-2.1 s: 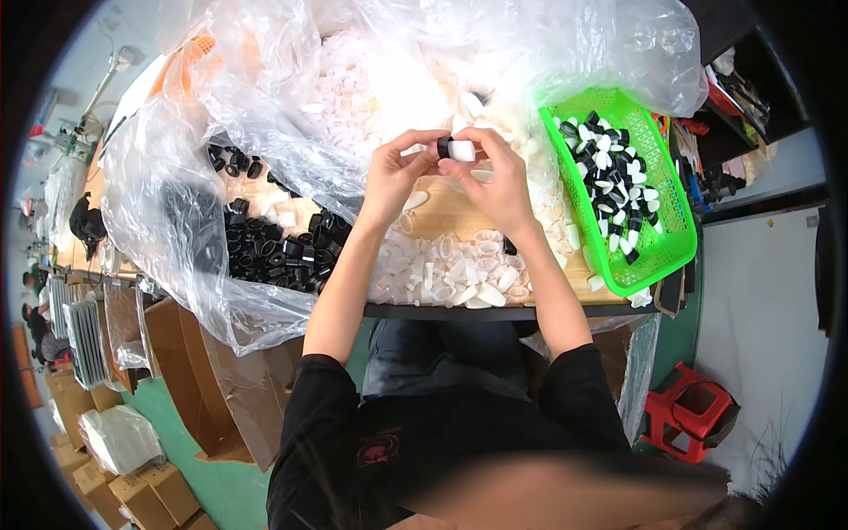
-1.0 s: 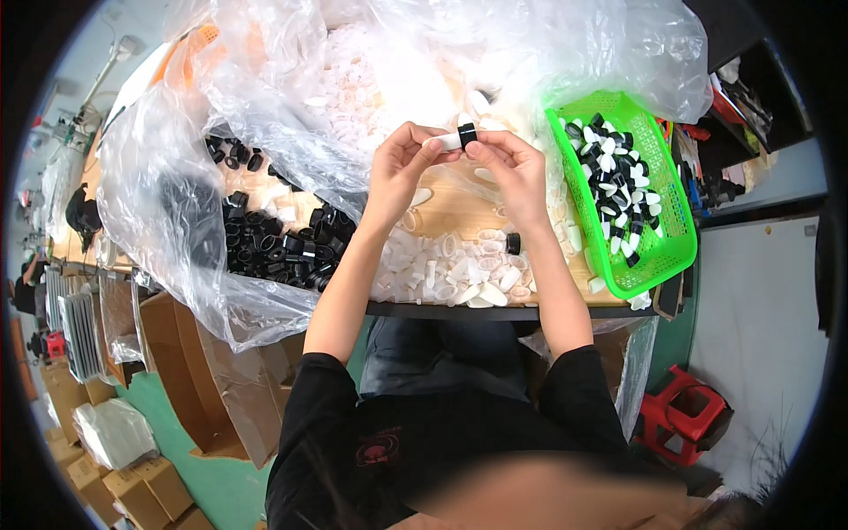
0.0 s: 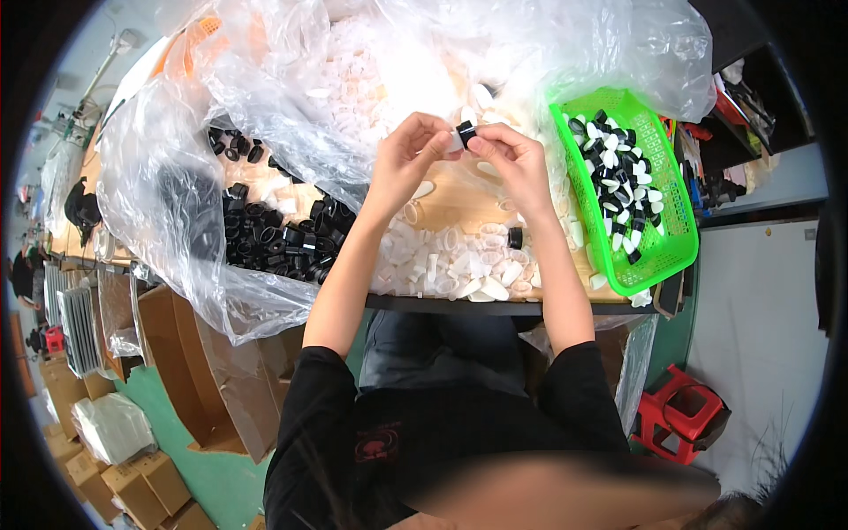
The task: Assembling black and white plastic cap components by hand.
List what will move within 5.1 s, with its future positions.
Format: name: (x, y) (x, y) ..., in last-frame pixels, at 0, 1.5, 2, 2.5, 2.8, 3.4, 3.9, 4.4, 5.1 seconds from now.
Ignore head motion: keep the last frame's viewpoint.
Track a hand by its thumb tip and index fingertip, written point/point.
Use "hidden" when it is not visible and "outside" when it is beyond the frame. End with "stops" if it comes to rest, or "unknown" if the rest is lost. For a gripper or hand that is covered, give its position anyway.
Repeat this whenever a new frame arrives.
black plastic cap collar: (466, 132) (429, 120) (431, 122) (454, 141) (453, 138) (415, 113) (448, 137) (454, 147) (618, 138)
white plastic cap insert: (453, 142) (428, 120) (431, 122) (457, 141) (453, 138) (414, 114) (447, 137) hidden hidden
left hand: (452, 142)/(453, 138) (430, 134)/(429, 110) (432, 136)/(429, 113) (455, 155)/(455, 131) (453, 153)/(452, 130) (417, 126)/(412, 106) (436, 134)/(446, 127) (450, 144)/(457, 138) (251, 210)/(249, 189)
right hand: (472, 145)/(467, 137) (407, 225)/(389, 213) (415, 212)/(399, 207) (471, 144)/(472, 137) (474, 149)/(460, 140) (431, 217)/(426, 210) (464, 149)/(465, 143) (461, 146)/(459, 133) (610, 124)/(614, 114)

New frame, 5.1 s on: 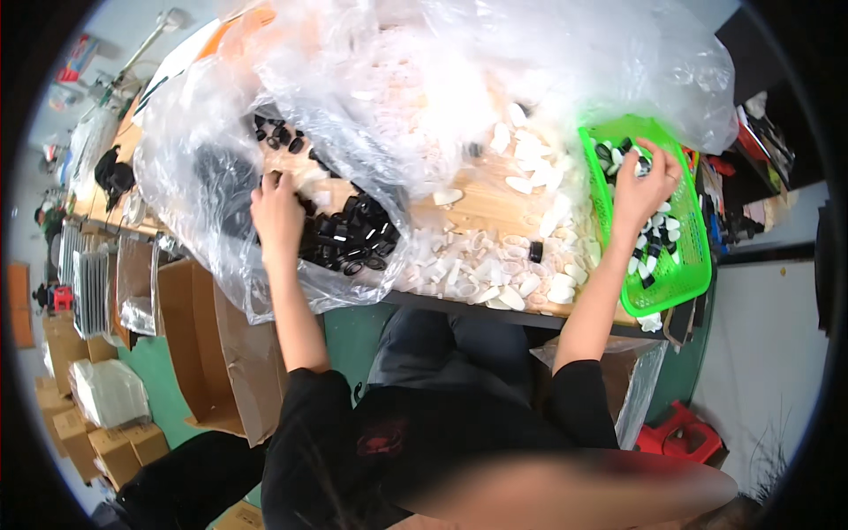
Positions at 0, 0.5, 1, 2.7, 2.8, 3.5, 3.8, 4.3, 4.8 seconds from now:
black plastic cap collar: hidden (391, 135) (481, 137) (503, 146) (503, 145) (510, 142) (507, 142) (453, 118) (479, 134)
white plastic cap insert: hidden hidden (504, 152) (490, 148) (489, 148) (496, 149) (494, 150) (451, 134) (480, 135)
left hand: (289, 195)/(290, 175) (387, 143)/(399, 125) (469, 139)/(470, 135) (484, 147)/(485, 149) (482, 145)/(483, 149) (489, 152)/(490, 154) (488, 150)/(487, 150) (449, 122)/(451, 109) (477, 146)/(480, 125)
right hand: (635, 152)/(640, 143) (525, 182)/(526, 174) (511, 154)/(521, 146) (499, 160)/(510, 148) (500, 161)/(509, 149) (511, 156)/(510, 145) (507, 156)/(509, 147) (458, 222)/(452, 210) (501, 167)/(496, 159)

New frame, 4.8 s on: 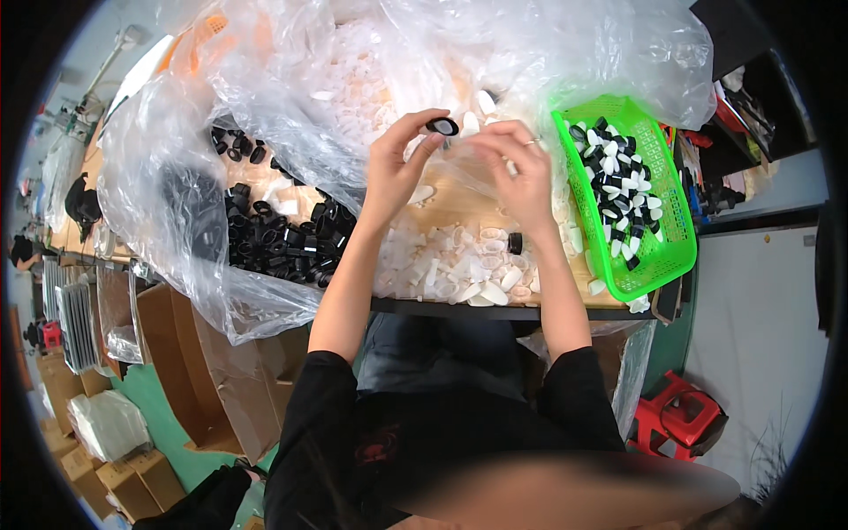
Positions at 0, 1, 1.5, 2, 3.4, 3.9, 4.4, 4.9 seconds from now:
black plastic cap collar: (443, 126) (461, 143) (409, 115) (410, 112) (451, 143) hidden hidden hidden
white plastic cap insert: (444, 127) (462, 143) (408, 114) (410, 111) hidden hidden hidden hidden
black plastic cap collar: hidden hidden hidden hidden hidden hidden (282, 144) (454, 133)
left hand: (442, 139)/(443, 116) (461, 156)/(465, 132) (409, 123)/(402, 106) (414, 124)/(404, 101) (446, 146)/(452, 135) (313, 133)/(319, 120) (290, 150)/(288, 130) (452, 138)/(458, 111)
right hand: (469, 159)/(463, 151) (479, 154)/(471, 147) (458, 174)/(448, 172) (422, 172)/(415, 164) (457, 145)/(456, 136) (591, 120)/(594, 114) (497, 167)/(491, 162) (484, 144)/(474, 132)

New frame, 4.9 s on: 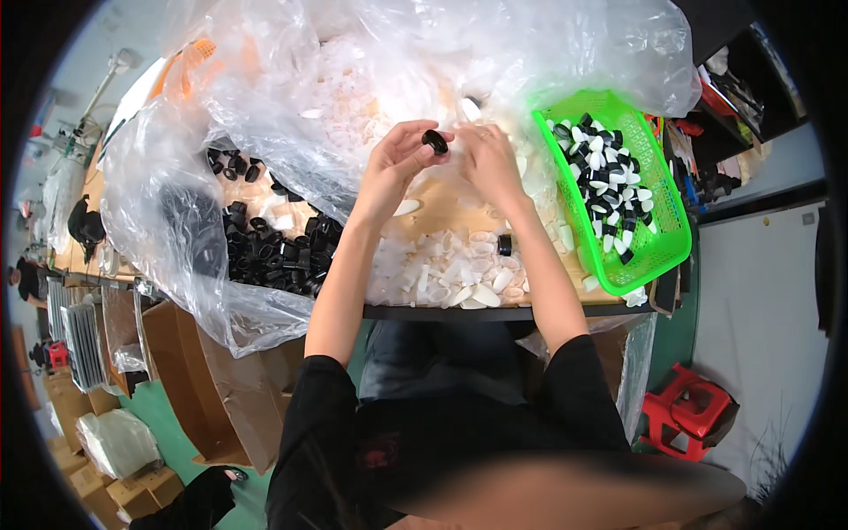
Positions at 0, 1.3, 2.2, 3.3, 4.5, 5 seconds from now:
black plastic cap collar: (435, 142) (433, 144) (443, 141) (447, 138) (445, 158) (435, 147)
white plastic cap insert: hidden (445, 144) (429, 147) (428, 147) (430, 157) (422, 154)
left hand: (433, 147)/(438, 121) (426, 149)/(437, 129) (430, 149)/(431, 145) (429, 148)/(435, 146) (438, 166)/(444, 149) (427, 151)/(433, 144)
right hand: (468, 151)/(458, 140) (448, 150)/(458, 138) (440, 158)/(453, 142) (447, 156)/(450, 143) stops

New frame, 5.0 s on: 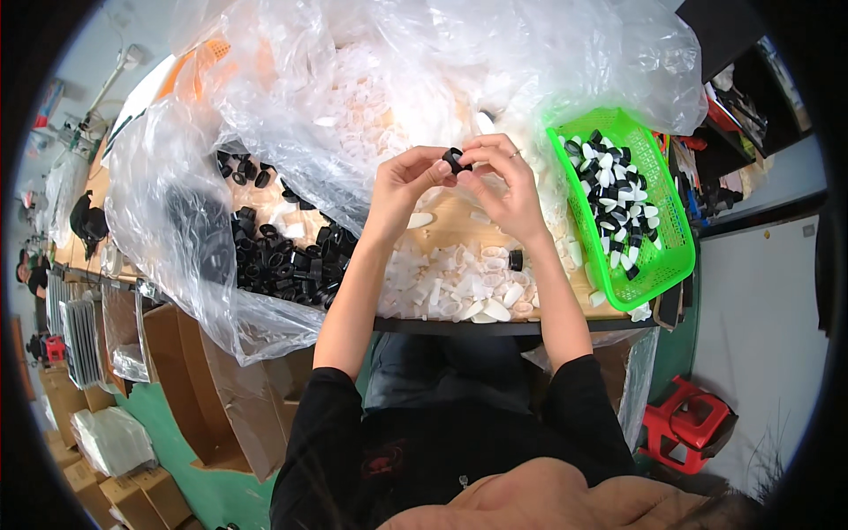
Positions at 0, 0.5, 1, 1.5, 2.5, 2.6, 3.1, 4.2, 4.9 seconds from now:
black plastic cap collar: (454, 160) (430, 147) (419, 138) (429, 142) (454, 160) (454, 162) (422, 142) (457, 164) (608, 153)
white plastic cap insert: (441, 167) (424, 157) (415, 150) (429, 141) (456, 161) (456, 162) (421, 140) hidden hidden
left hand: (446, 164)/(452, 157) (424, 147)/(428, 139) (411, 143)/(417, 131) (423, 147)/(428, 132) (453, 175)/(453, 150) (452, 176)/(455, 152) (425, 150)/(418, 132) (451, 165)/(453, 157) (289, 191)/(292, 179)
right hand: (468, 172)/(464, 161) (478, 217)/(481, 208) (424, 231)/(416, 221) (407, 243)/(395, 238) (473, 169)/(471, 160) (470, 170)/(466, 163) (479, 217)/(480, 212) (459, 170)/(458, 156) (599, 142)/(607, 132)

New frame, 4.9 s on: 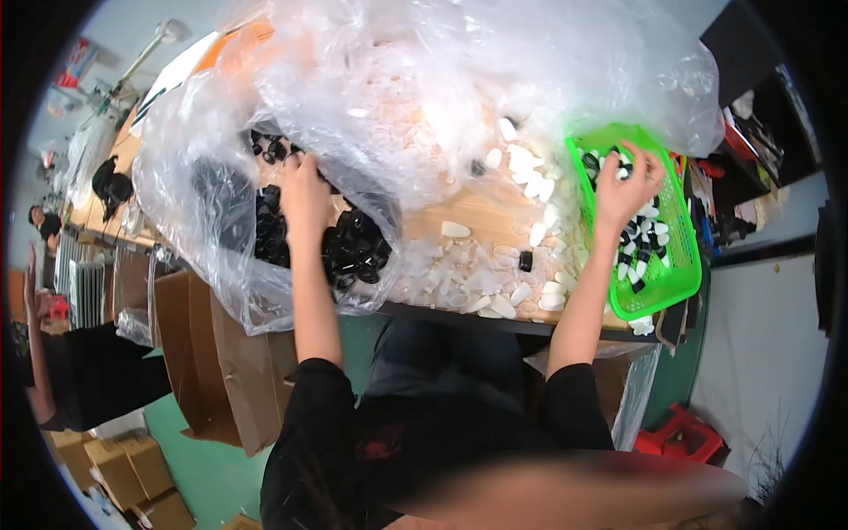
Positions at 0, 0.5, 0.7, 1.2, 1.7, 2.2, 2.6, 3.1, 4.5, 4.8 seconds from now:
black plastic cap collar: hidden (396, 128) (455, 147) (469, 159) (474, 158) (477, 157) (477, 158) (490, 156) (485, 160) (474, 165)
white plastic cap insert: hidden hidden hidden (482, 163) (486, 164) (492, 160) (491, 157) (471, 164) (468, 166) (458, 155)
left hand: (318, 173)/(322, 162) (396, 127)/(396, 123) (455, 145)/(459, 138) (464, 164)/(468, 147) (468, 166)/(477, 144) (467, 162)/(470, 139) (469, 165)/(470, 160) (455, 155)/(465, 166) (462, 157)/(467, 166) (469, 163)/(475, 162)
right hand: (614, 156)/(623, 147) (505, 168)/(494, 160) (510, 160)/(501, 151) (488, 167)/(496, 159) (484, 166)/(491, 157) (481, 169)/(503, 151) (483, 168)/(499, 156) (495, 164)/(491, 154) (491, 165)/(487, 159) (486, 171)/(481, 166)

